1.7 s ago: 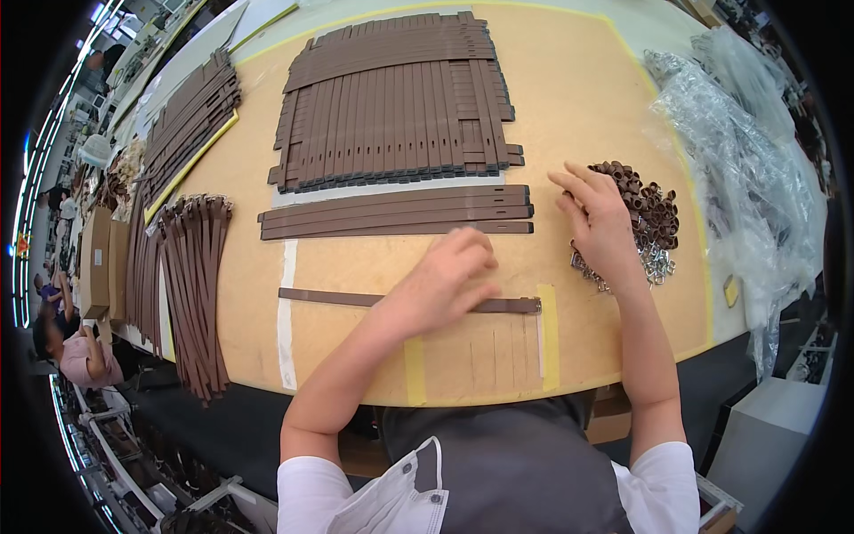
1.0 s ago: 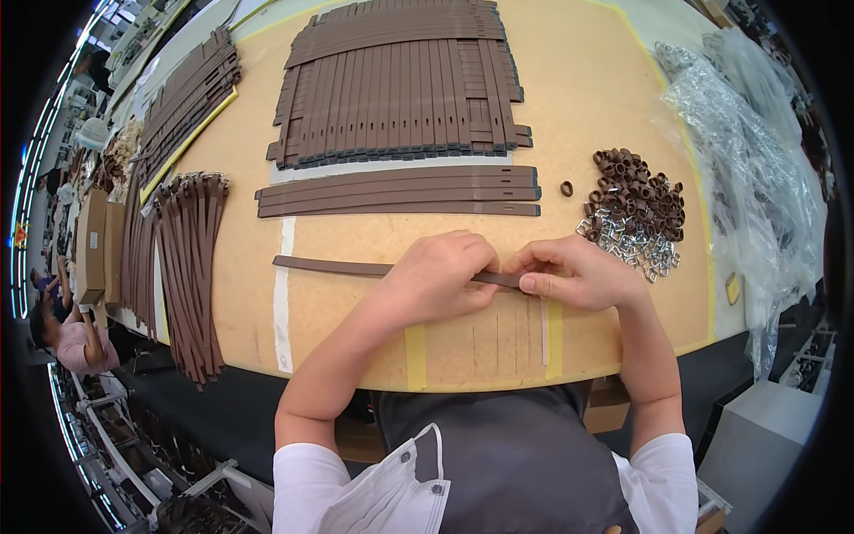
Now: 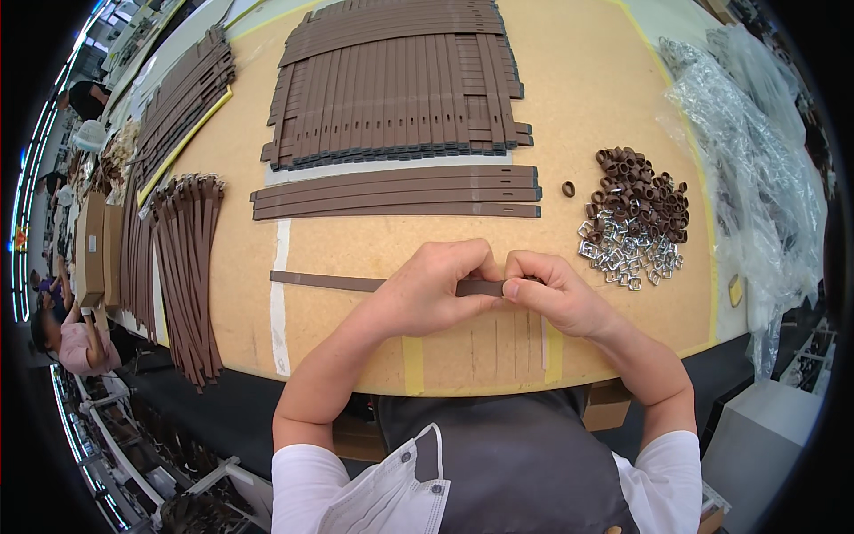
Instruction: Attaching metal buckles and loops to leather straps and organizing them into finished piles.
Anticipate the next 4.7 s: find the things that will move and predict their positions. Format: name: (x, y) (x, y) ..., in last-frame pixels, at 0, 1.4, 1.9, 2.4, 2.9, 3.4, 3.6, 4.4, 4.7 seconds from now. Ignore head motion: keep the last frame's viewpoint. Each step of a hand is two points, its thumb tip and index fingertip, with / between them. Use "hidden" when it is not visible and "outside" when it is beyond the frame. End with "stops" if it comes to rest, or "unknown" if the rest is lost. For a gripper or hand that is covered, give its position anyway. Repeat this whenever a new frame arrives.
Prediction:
brown leather strap: (398, 210) (399, 217) (394, 238) (404, 258) (395, 254) stops
small brown leather loop: (568, 190) hidden (538, 220) (496, 253) (469, 240) stops
left hand: (495, 304)/(485, 285) (475, 234)/(472, 213) (471, 238)/(461, 224) (502, 268)/(506, 237) (484, 250)/(480, 230) stops
right hand: (504, 287)/(521, 301) (562, 206)/(556, 195) (548, 212)/(531, 208) (507, 252)/(505, 226) (594, 199)/(596, 188) (574, 238)/(575, 219) (596, 214)/(598, 194) (579, 209)/(578, 198) (578, 200)/(579, 195)

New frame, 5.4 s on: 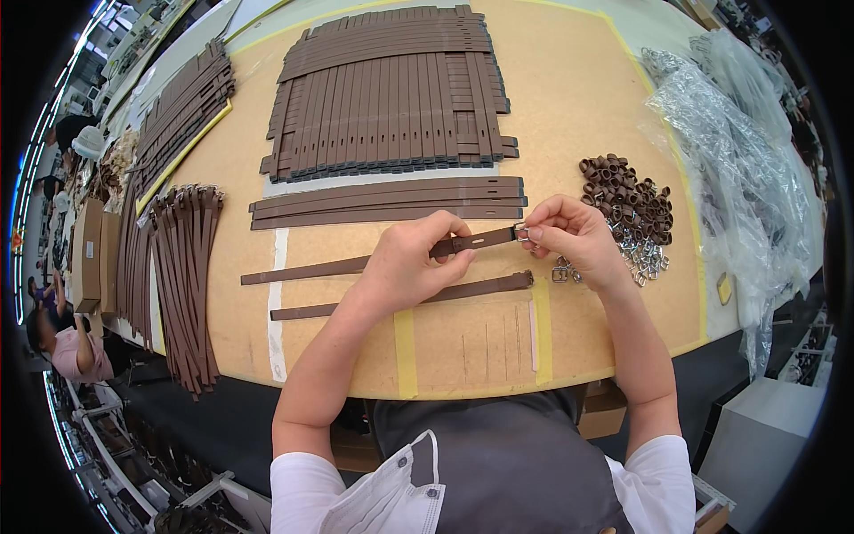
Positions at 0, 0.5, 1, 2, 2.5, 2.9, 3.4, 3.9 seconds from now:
silver metal buckle: (522, 232) (521, 231) (523, 231) (512, 243) (501, 240) (499, 247) (508, 251) (516, 249)
left hand: (468, 253)/(459, 238) (468, 251)/(459, 239) (469, 250)/(459, 238) (473, 259)/(468, 245) (489, 258)/(481, 244) (489, 266)/(480, 253) (496, 276)/(489, 258) (498, 271)/(485, 249)
right hand: (533, 231)/(529, 223) (530, 230)/(523, 216) (530, 229)/(531, 213) (517, 244)/(527, 223) (507, 249)/(519, 235) (512, 256)/(518, 244) (512, 252)/(525, 231) (522, 239)/(533, 237)

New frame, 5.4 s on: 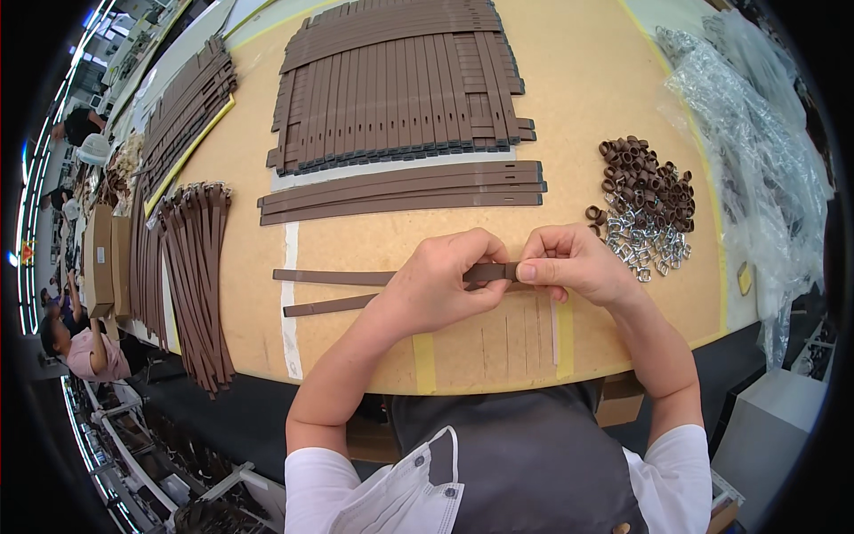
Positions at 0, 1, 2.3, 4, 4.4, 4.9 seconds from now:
brown leather strap: (402, 203) (402, 203) (402, 203) (402, 203) (402, 203) (391, 229)
small brown leather loop: hidden hidden hidden hidden (596, 214) (569, 206)
silver metal buckle: hidden hidden hidden (531, 243) (519, 260) (519, 260)
left hand: (501, 281)/(497, 266) (505, 280)/(503, 268) (505, 294)/(516, 277) (478, 253)/(485, 247) (478, 221)/(478, 204) (470, 233)/(460, 222)
right hand: (520, 269)/(528, 276) (517, 272)/(533, 279) (518, 284)/(522, 286) (563, 219)/(565, 206) (585, 219)/(584, 210) (583, 199)/(577, 189)

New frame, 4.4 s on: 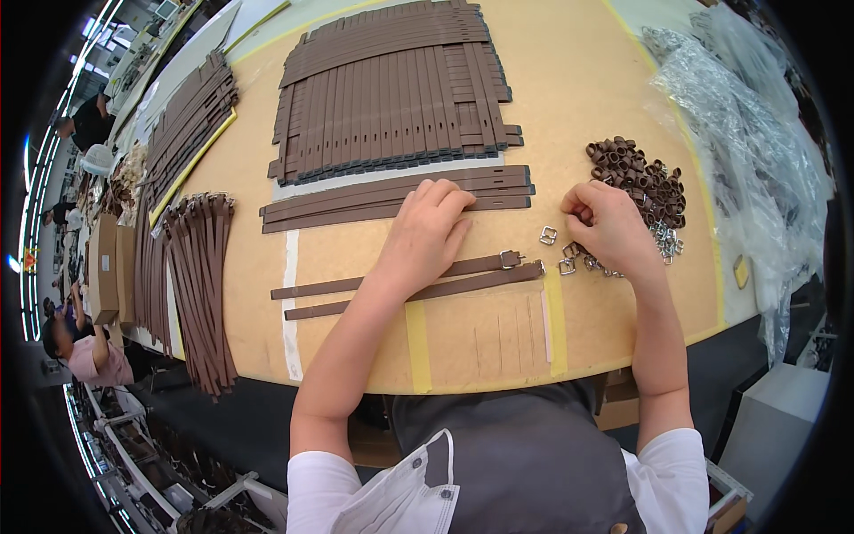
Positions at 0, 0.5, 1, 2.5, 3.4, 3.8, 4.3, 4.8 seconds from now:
brown leather strap: (396, 211) (387, 236) (394, 239) (396, 257) (395, 276) (402, 269) (404, 272) (396, 279)
small brown leather loop: (584, 214) (557, 207) (528, 209) (478, 249) (495, 253) (504, 255) (502, 259) hidden
silver metal buckle: (548, 235) (548, 235) (548, 235) (543, 253) (505, 271) (515, 253) (516, 258) (505, 270)
left hand: (469, 224)/(469, 208) (462, 236)/(452, 226) (475, 234)/(474, 211) (490, 263)/(487, 242) (503, 287)/(501, 267) (501, 275)/(496, 251) (489, 271)/(491, 254) (498, 281)/(496, 261)
right hand: (574, 219)/(573, 210) (570, 200)/(564, 190) (535, 210)/(525, 202) (549, 249)/(554, 246) (512, 278)/(517, 262) (516, 250)/(524, 241) (538, 255)/(520, 236) (508, 267)/(510, 272)

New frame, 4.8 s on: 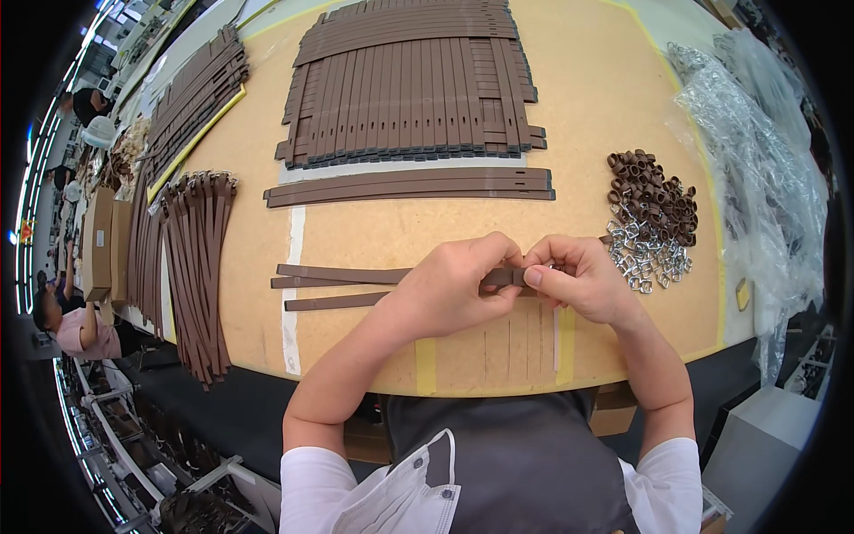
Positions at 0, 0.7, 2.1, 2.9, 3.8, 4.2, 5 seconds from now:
brown leather strap: (410, 190) (410, 190) (410, 190) (410, 190) (412, 203) (411, 206) (412, 231)
small brown leather loop: hidden hidden hidden hidden (580, 230) (557, 218) (553, 209)
silver metal buckle: (523, 276) hidden hidden (528, 247) (528, 247) (528, 247) hidden
left hand: (514, 287)/(515, 267) (514, 287)/(511, 271) (500, 309)/(492, 290) (488, 246)/(480, 233) (486, 221)/(484, 205) (489, 222)/(485, 207) (498, 231)/(499, 207)
right hand: (526, 274)/(526, 278) (528, 275)/(528, 282) (531, 301)/(528, 313) (596, 254)/(589, 242) (580, 239)/(576, 227) (560, 220)/(556, 211) (565, 206)/(552, 200)

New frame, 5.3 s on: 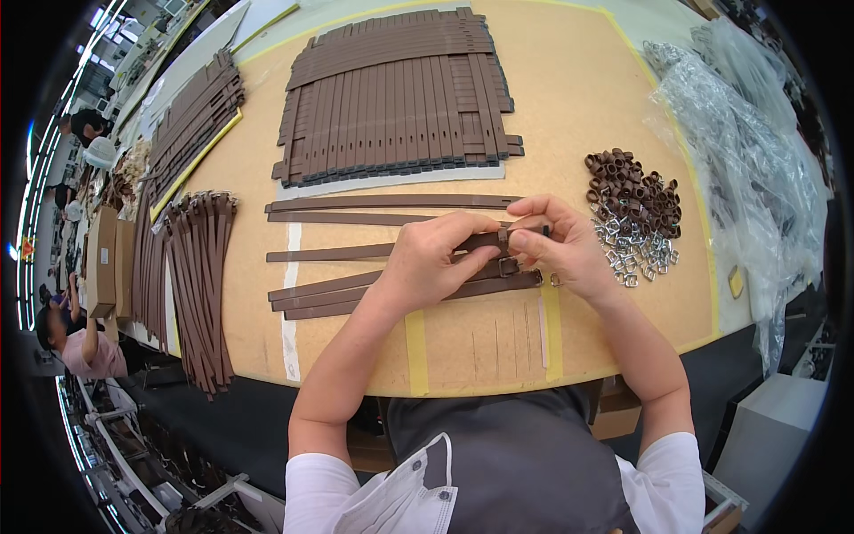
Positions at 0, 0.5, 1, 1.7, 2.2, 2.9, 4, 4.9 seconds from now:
brown leather strap: (406, 248) (400, 249) (395, 251) (395, 253) (393, 255) (396, 264) (396, 285) (408, 272)
small brown leather loop: (503, 238) (490, 235) (478, 234) (466, 233) (465, 233) hidden hidden hidden
silver metal buckle: (547, 250) (541, 249) hidden hidden (543, 230) (535, 271) (507, 281) (507, 256)
left hand: (490, 250)/(494, 222) (490, 256)/(492, 218) (481, 248)/(481, 226) (471, 244)/(467, 227) (468, 246)/(462, 229) (489, 277)/(487, 259) (499, 292)/(499, 274) (493, 272)/(489, 255)
right hand: (523, 229)/(515, 217) (546, 257)/(559, 249) (550, 245)/(558, 247) (551, 231)/(556, 222) (558, 234)/(562, 229) (541, 268)/(545, 265) (515, 284)/(518, 274) (539, 233)/(528, 230)

